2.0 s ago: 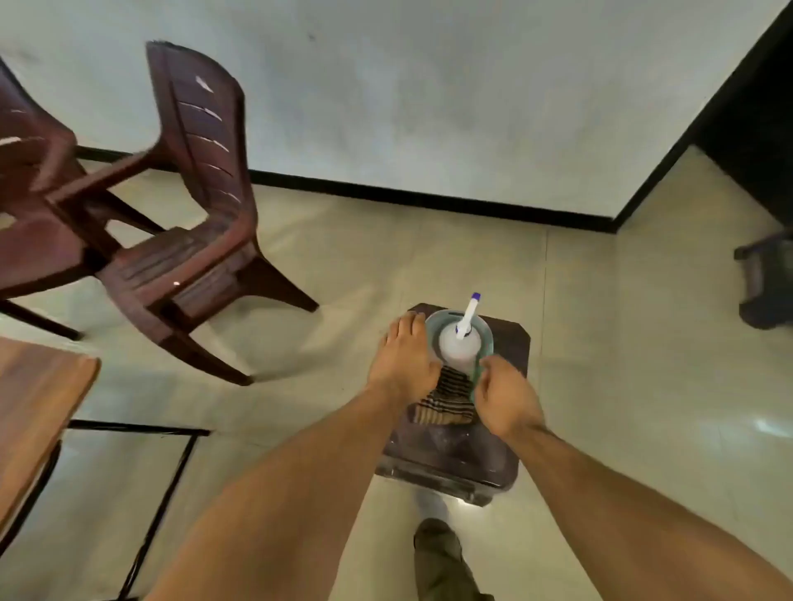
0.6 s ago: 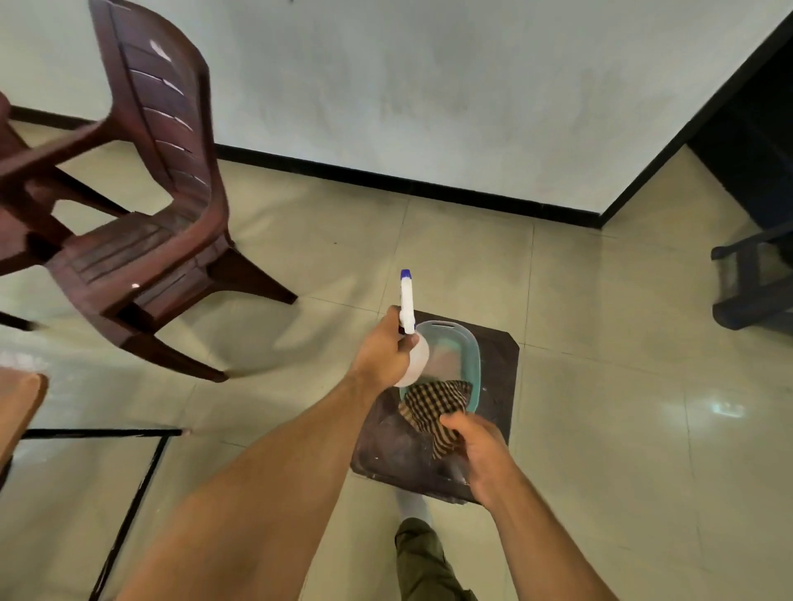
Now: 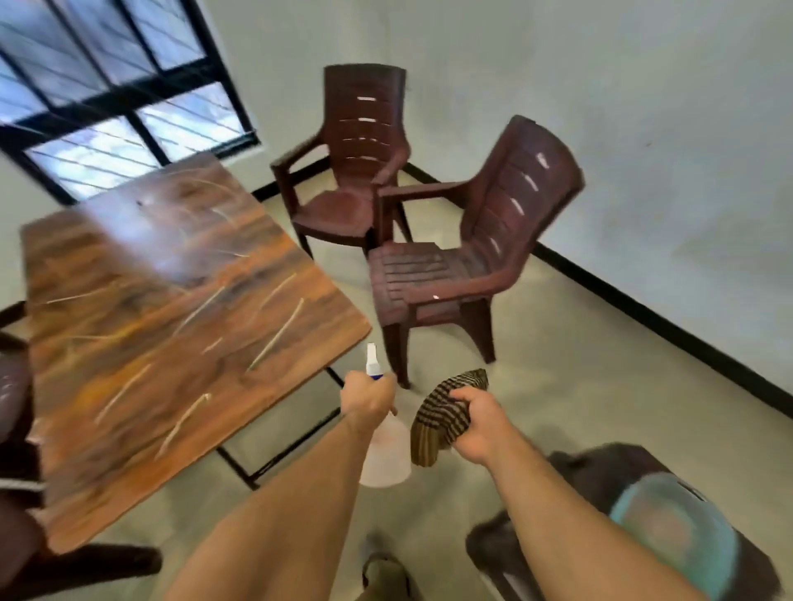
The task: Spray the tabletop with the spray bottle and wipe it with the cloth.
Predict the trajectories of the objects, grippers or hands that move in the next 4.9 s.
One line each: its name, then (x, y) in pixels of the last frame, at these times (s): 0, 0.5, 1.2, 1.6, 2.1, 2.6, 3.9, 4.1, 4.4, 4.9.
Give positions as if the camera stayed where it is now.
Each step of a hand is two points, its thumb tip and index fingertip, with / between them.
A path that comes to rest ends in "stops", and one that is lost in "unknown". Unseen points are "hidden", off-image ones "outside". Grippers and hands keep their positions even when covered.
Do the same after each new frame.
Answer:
white spray bottle: (384, 434) (280, 387) (274, 323) (267, 326) (267, 320) (267, 297) (252, 289) (255, 295) (258, 312) (265, 344)
brown checkered cloth: (440, 414) (363, 319) (293, 275) (303, 298) (298, 303) (286, 266) (267, 266) (271, 251) (281, 293) (309, 322)
left hand: (389, 381)/(382, 389) (294, 347)/(292, 348) (283, 296)/(277, 289) (271, 300)/(266, 292) (270, 289)/(267, 292) (267, 270)/(268, 274) (249, 263)/(249, 265) (252, 268)/(252, 270) (254, 282)/(254, 288) (272, 312)/(269, 317)
right hand: (448, 394)/(442, 401) (352, 304)/(370, 309) (300, 283)/(300, 279) (310, 304)/(294, 289) (299, 290)/(288, 283) (287, 270)/(277, 261) (270, 272)/(258, 268) (270, 255)/(265, 244) (286, 294)/(270, 292) (314, 319)/(299, 314)

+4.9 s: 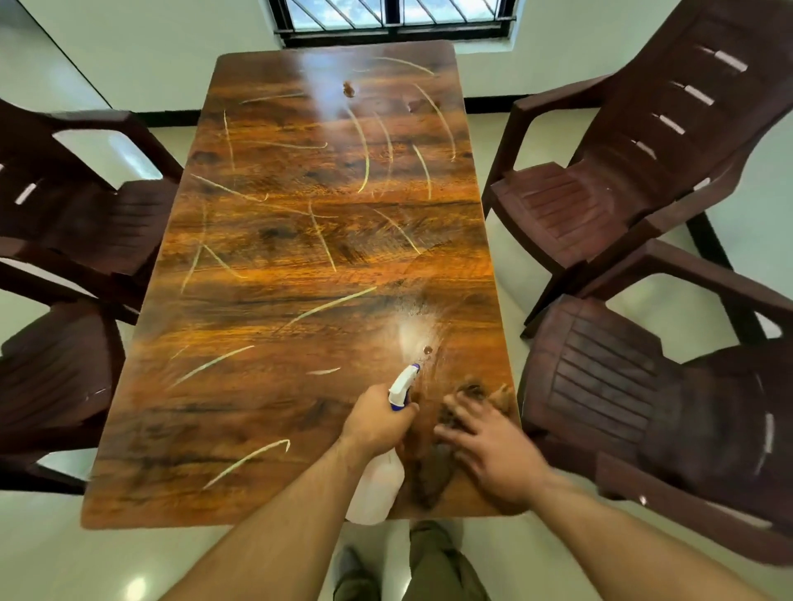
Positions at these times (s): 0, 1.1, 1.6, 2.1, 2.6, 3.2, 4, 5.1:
white spray bottle: (380, 467) (341, 500) (328, 469) (282, 524) (222, 542) (189, 542) (168, 557) (137, 576)
brown checkered cloth: (449, 434) (446, 351) (418, 421) (451, 471) (382, 488) (356, 440) (262, 488) (285, 472)
left hand: (413, 412)/(405, 418) (380, 439)/(378, 434) (361, 412)/(358, 412) (338, 476)/(330, 476) (281, 489)/(268, 497) (245, 480)/(240, 479) (219, 495)/(222, 490) (192, 512)/(196, 497)
right hand: (459, 441)/(443, 413) (452, 351)/(468, 337) (431, 420)/(431, 405) (453, 490)/(457, 472) (383, 493)/(390, 473) (357, 448)/(390, 409) (262, 509)/(260, 464) (285, 481)/(290, 438)

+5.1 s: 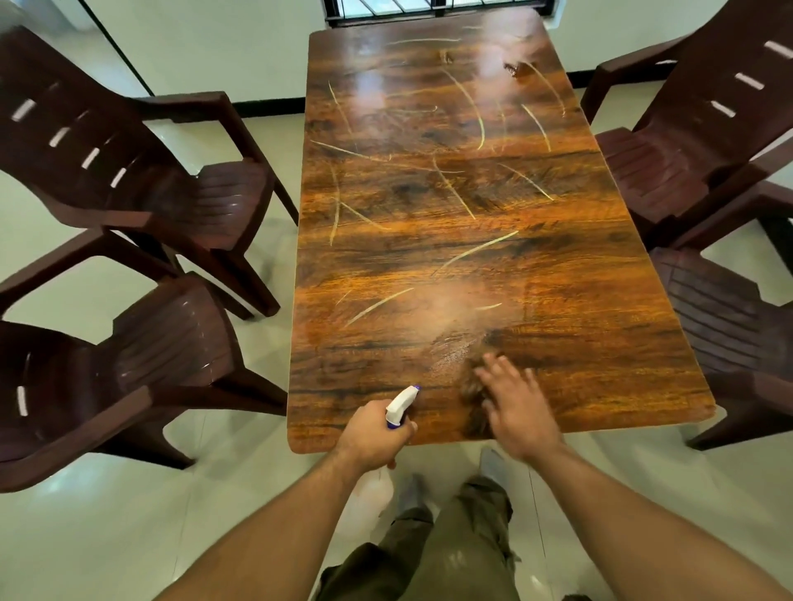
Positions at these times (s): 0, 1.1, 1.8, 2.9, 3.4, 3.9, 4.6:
white spray bottle: (375, 481) (468, 340) (496, 286) (482, 271) (443, 336) (405, 402) (347, 479)
brown checkered cloth: (482, 390) (509, 296) (557, 233) (532, 205) (489, 255) (459, 332) (483, 382)
left hand: (413, 424)/(407, 414) (499, 295)/(496, 296) (521, 245)/(517, 249) (495, 230)/(493, 233) (462, 290)/(459, 294) (438, 357)/(432, 360) (398, 439)/(388, 423)
right hand: (485, 397)/(481, 361) (512, 315)/(501, 290) (565, 240)/(556, 218) (525, 212)/(525, 185) (487, 269)/(483, 241) (468, 355)/(454, 319) (492, 408)/(488, 363)

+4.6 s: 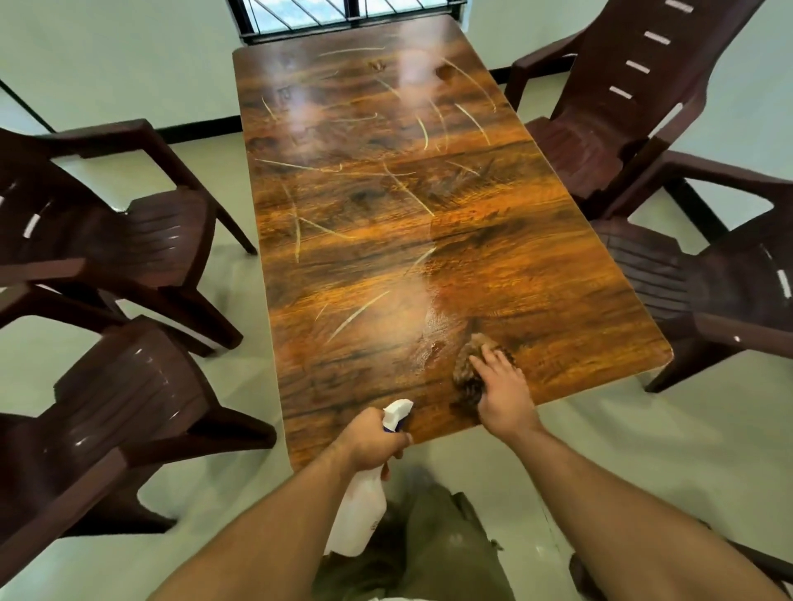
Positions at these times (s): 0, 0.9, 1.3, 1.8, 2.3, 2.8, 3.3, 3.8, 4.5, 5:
white spray bottle: (364, 493) (305, 512) (249, 479) (218, 456) (215, 437) (220, 425) (211, 393) (247, 327) (237, 269) (235, 260)
brown checkered cloth: (476, 369) (431, 400) (372, 419) (389, 409) (365, 404) (328, 435) (349, 392) (354, 346) (313, 322) (289, 323)
left hand: (408, 441)/(393, 428) (349, 454)/(341, 447) (299, 438)/(288, 441) (278, 426)/(263, 430) (272, 406)/(263, 409) (280, 404)/(268, 405) (266, 376)/(258, 375) (293, 339)/(304, 327) (268, 289)/(283, 289) (254, 286)/(273, 287)
right hand: (489, 392)/(476, 350) (446, 409)/(437, 369) (392, 438)/(392, 397) (381, 428)/(406, 395) (344, 426)/(357, 389) (314, 461)/(322, 424) (322, 396)/(347, 370) (344, 352)/(368, 329) (295, 323)/(328, 311) (271, 329)/(304, 313)

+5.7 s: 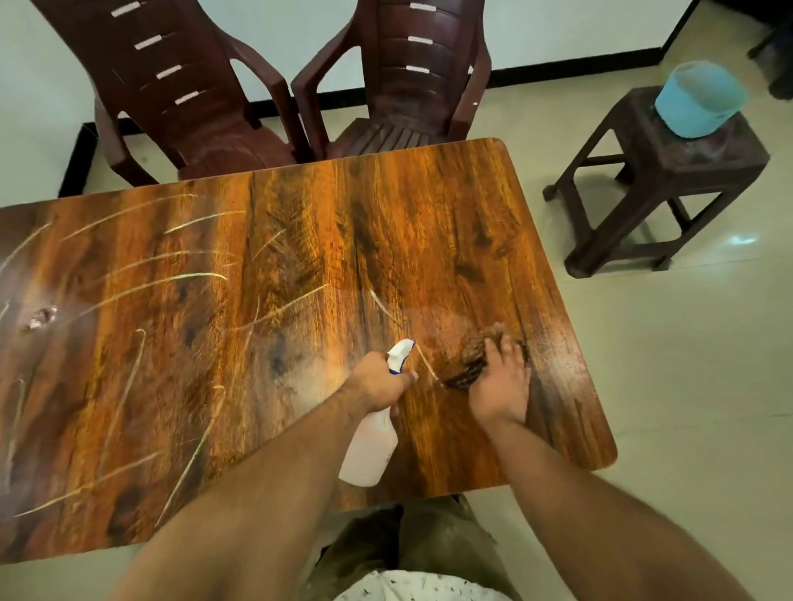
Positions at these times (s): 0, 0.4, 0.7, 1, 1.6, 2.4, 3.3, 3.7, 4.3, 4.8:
white spray bottle: (373, 434) (364, 407) (341, 410) (315, 419) (283, 394) (257, 433) (251, 532) (244, 543) (216, 532) (212, 497)
brown checkered cloth: (483, 356) (476, 326) (398, 372) (371, 320) (384, 286) (380, 328) (414, 455) (379, 454) (312, 435) (295, 385)
left hand: (410, 372)/(395, 373) (395, 350)/(385, 354) (373, 354)/(365, 363) (343, 356)/(337, 362) (311, 333)/(303, 344) (297, 378)/(288, 386) (307, 492)/(304, 479) (290, 488)/(288, 472) (265, 465)/(257, 467) (250, 434)/(243, 434)
right hand: (483, 369)/(494, 333) (467, 342)/(479, 312) (406, 383)/(377, 356) (381, 340)/(363, 304) (369, 301)/(378, 269) (387, 345)/(380, 314) (404, 470)/(425, 439) (373, 475)/(385, 436) (313, 447)/(312, 411) (297, 402)/(286, 376)

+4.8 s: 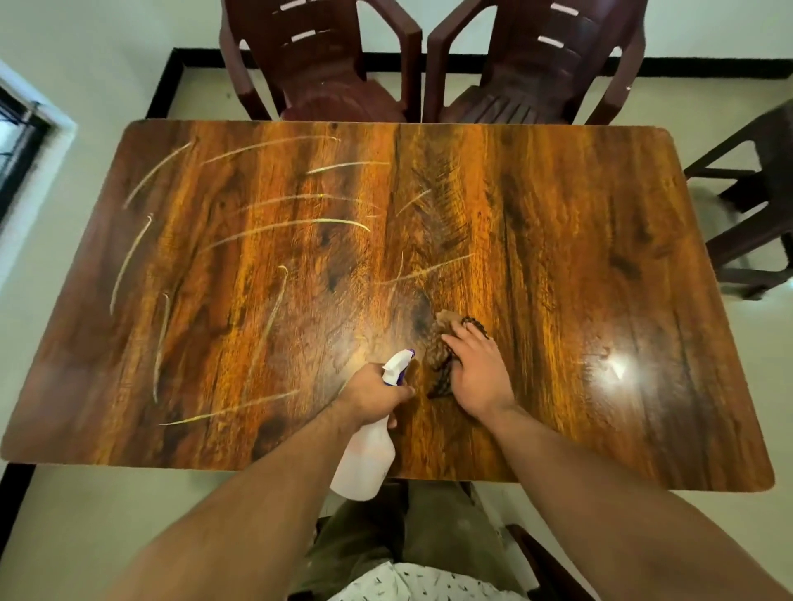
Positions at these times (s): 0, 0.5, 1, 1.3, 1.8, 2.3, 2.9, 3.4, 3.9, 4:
white spray bottle: (369, 444) (380, 377) (370, 308) (365, 285) (361, 241) (366, 209) (370, 197) (347, 204) (336, 241) (339, 254)
brown checkered cloth: (449, 349) (426, 328) (419, 255) (430, 208) (413, 176) (415, 171) (416, 138) (397, 134) (407, 165) (392, 202)
left hand: (407, 390)/(397, 388) (405, 324)/(401, 324) (399, 261)/(397, 262) (393, 244)/(391, 245) (387, 202)/(382, 207) (398, 164)/(384, 167) (401, 150)/(387, 156) (379, 159)/(369, 168) (366, 195)/(358, 201) (367, 212)/(361, 218)
right hand: (451, 367)/(437, 339) (431, 341)/(420, 315) (419, 276)/(414, 261) (427, 221)/(430, 204) (408, 201)/(410, 174) (416, 180)/(409, 159) (422, 135)/(419, 111) (394, 143)/(387, 114) (411, 179)/(403, 152) (402, 201)/(387, 179)

